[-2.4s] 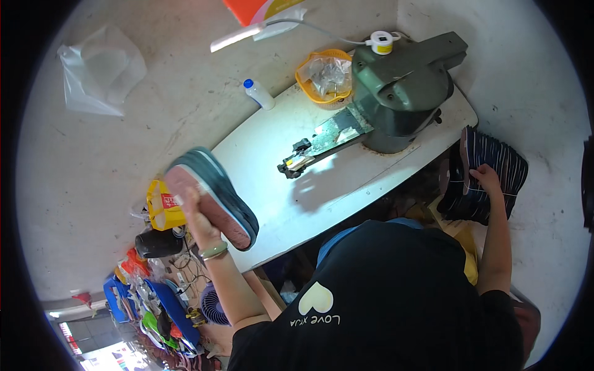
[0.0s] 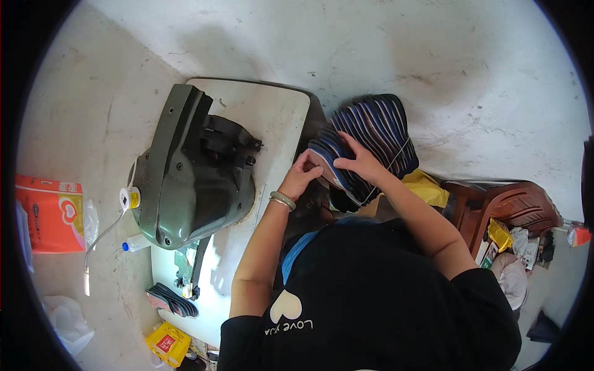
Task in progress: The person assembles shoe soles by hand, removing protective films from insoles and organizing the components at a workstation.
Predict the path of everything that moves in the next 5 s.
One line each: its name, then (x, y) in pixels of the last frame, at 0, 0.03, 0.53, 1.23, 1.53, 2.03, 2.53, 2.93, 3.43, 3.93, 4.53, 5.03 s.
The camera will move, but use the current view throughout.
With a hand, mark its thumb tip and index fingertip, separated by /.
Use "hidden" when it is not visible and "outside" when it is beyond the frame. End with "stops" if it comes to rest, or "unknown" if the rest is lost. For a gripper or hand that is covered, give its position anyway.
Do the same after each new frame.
stack of pink insoles with dark edges: (332, 160) (332, 160) (347, 169) (355, 173) (365, 171) (374, 172) (382, 180) (391, 152) (225, 291) (193, 340) (174, 309) (172, 317)
left hand: (321, 169)/(318, 149) (322, 168)/(317, 148) (329, 174)/(326, 155) (330, 170)/(330, 161) (333, 168)/(331, 160) (350, 189)/(340, 138) (373, 214)/(354, 145) (378, 230)/(288, 102) (272, 329)/(171, 305) (183, 357)/(179, 345) (164, 311)/(165, 318) (250, 267)/(240, 259)
right hand: (334, 167)/(341, 133) (332, 169)/(340, 132) (326, 169)/(318, 140) (337, 167)/(334, 152) (350, 170)/(350, 157) (375, 185)/(369, 171) (384, 207)/(376, 189) (415, 211)/(402, 174) (228, 360)/(180, 317) (199, 338)/(189, 326) (252, 289)/(249, 275) (347, 148)/(353, 125)

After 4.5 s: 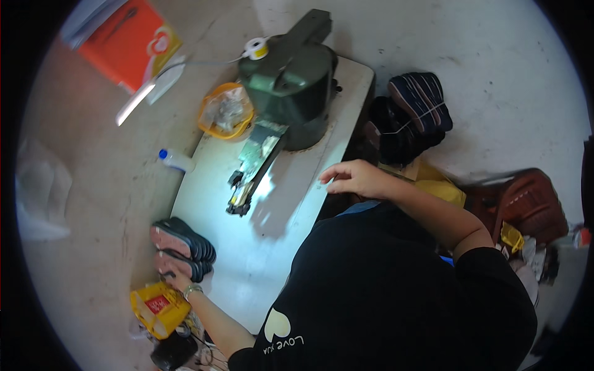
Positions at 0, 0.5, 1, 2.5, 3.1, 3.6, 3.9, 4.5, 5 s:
stack of pink insoles with dark edges: hidden (406, 91) (398, 108) (396, 105) (413, 116) (423, 113) (424, 113) (423, 114) (427, 105)
left hand: (170, 261)/(165, 275) (337, 159)/(335, 141) (400, 129)/(400, 119) (391, 120)/(381, 109) (392, 118)/(387, 105) (392, 116)/(387, 103) (405, 111)/(406, 97) (402, 113)/(399, 114) (399, 110)/(398, 108)
right hand: (331, 190)/(325, 180) (406, 100)/(409, 86) (382, 98)/(388, 89) (383, 102)/(382, 99) (393, 99)/(391, 98) (410, 101)/(410, 98) (412, 102)/(412, 98) (410, 101)/(409, 98) (420, 106)/(418, 100)

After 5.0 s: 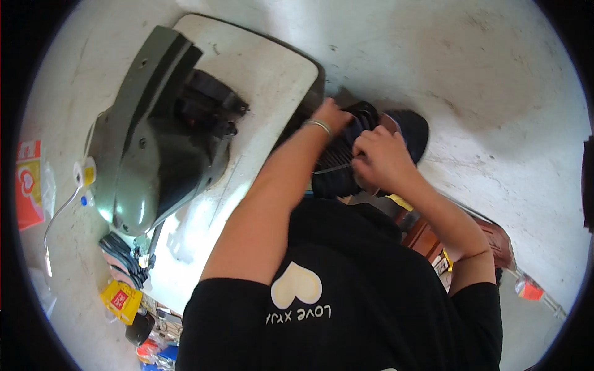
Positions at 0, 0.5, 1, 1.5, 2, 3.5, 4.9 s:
stack of pink insoles with dark edges: (373, 162) (375, 158) (452, 203) (221, 293) (170, 300) (142, 281) hidden
stack of pink insoles with dark edges: (407, 134) (407, 134) (407, 134) (407, 134) (407, 134) (407, 134) (432, 135)
left hand: (346, 128)/(346, 123) (346, 153)/(356, 137) (352, 170)/(367, 158) (207, 286)/(228, 235) (155, 316)/(157, 300) (134, 282)/(127, 284) (373, 168)/(385, 146)
right hand: (361, 160)/(363, 150) (366, 158)/(364, 137) (463, 200)/(480, 180) (319, 333)/(346, 283) (197, 319)/(176, 301) (234, 256)/(228, 237) (406, 150)/(400, 97)

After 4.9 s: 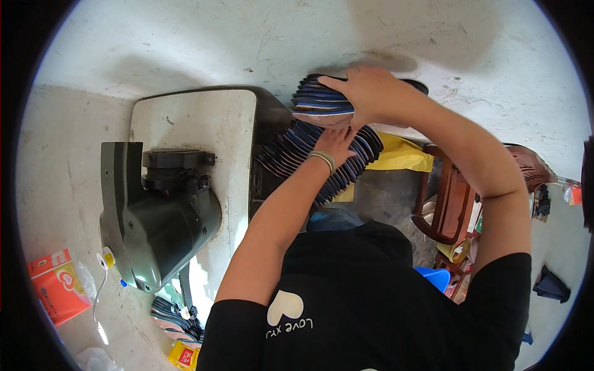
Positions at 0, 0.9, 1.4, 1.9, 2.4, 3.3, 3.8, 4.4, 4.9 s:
stack of pink insoles with dark edges: (339, 100) (207, 341) outside outside (234, 363) (209, 332) (192, 367) stops
pink insole with black border: hidden hidden hidden hidden hidden hidden (211, 335) (200, 323) (186, 303)
left hand: (354, 153)/(355, 126) (273, 313)/(209, 289) outside/(206, 368) (223, 355)/(218, 343) (244, 349)/(231, 332) (218, 299)/(212, 296) (220, 338)/(217, 326) (202, 323)/(202, 315) (186, 304)/(182, 296)
right hand: (359, 123)/(323, 77) (290, 346)/(219, 243) (243, 370)/(208, 344) (229, 359)/(201, 346) (240, 327)/(241, 322) (241, 313)/(218, 312) (228, 341)/(205, 330) (210, 327)/(195, 320) (196, 305)/(186, 300)

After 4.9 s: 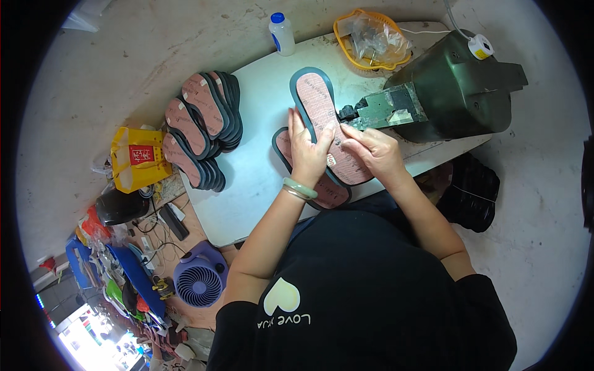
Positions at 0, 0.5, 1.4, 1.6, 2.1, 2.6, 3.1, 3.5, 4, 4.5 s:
pink insole with black border: (329, 127) (320, 123) (298, 146) (307, 151) (325, 164) (335, 149) (315, 122) (300, 124) (314, 174) (344, 151)
left hand: (330, 128)/(325, 118) (317, 107)/(307, 100) (317, 128)/(314, 118) (319, 128)/(313, 117) (322, 127)/(306, 118) (313, 108)/(293, 121) (328, 112)/(310, 78) (323, 121)/(317, 111) (326, 127)/(315, 112) (325, 108)/(305, 97)
right hand: (347, 145)/(346, 127) (338, 162)/(327, 166) (337, 129)/(333, 146) (338, 135)/(336, 151) (344, 150)/(336, 167) (351, 200)/(339, 202) (342, 148)/(331, 163) (336, 131)/(327, 147) (345, 145)/(333, 149) (367, 167)/(358, 164)

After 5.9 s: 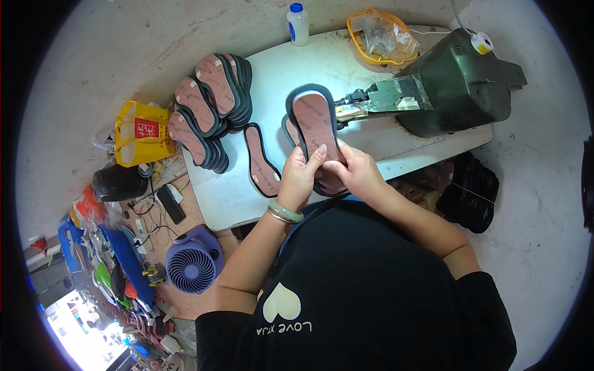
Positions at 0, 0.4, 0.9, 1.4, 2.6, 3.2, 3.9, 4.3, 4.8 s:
pink insole with black border: (318, 137) (323, 118) (323, 130) (331, 148) (343, 154) (358, 164) (346, 152) (338, 147) (318, 141)
left hand: (322, 147)/(324, 141) (324, 122)/(327, 116) (328, 141)/(328, 129) (328, 161)/(332, 147) (345, 165)/(345, 148) (360, 175)/(361, 154) (346, 154)/(345, 144) (335, 146)/(339, 140) (318, 129)/(328, 125)
right hand: (325, 164)/(327, 141) (339, 148)/(341, 116) (344, 138)/(339, 136) (345, 152)/(342, 151) (369, 162)/(371, 155) (378, 168)/(384, 165) (414, 165)/(417, 164) (367, 154)/(363, 151) (331, 153)/(331, 124)

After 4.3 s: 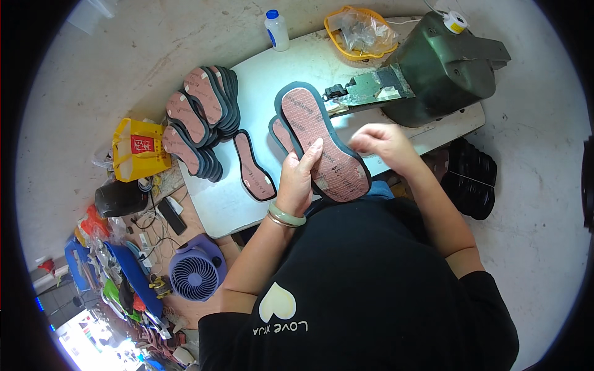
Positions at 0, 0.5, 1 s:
pink insole with black border: (321, 144) (302, 140) (322, 110)
left hand: (318, 143)/(322, 137) (301, 128)/(310, 123) (315, 97)/(312, 97)
right hand: (351, 148)/(348, 146) (315, 151)/(312, 122) (346, 123)/(346, 108)

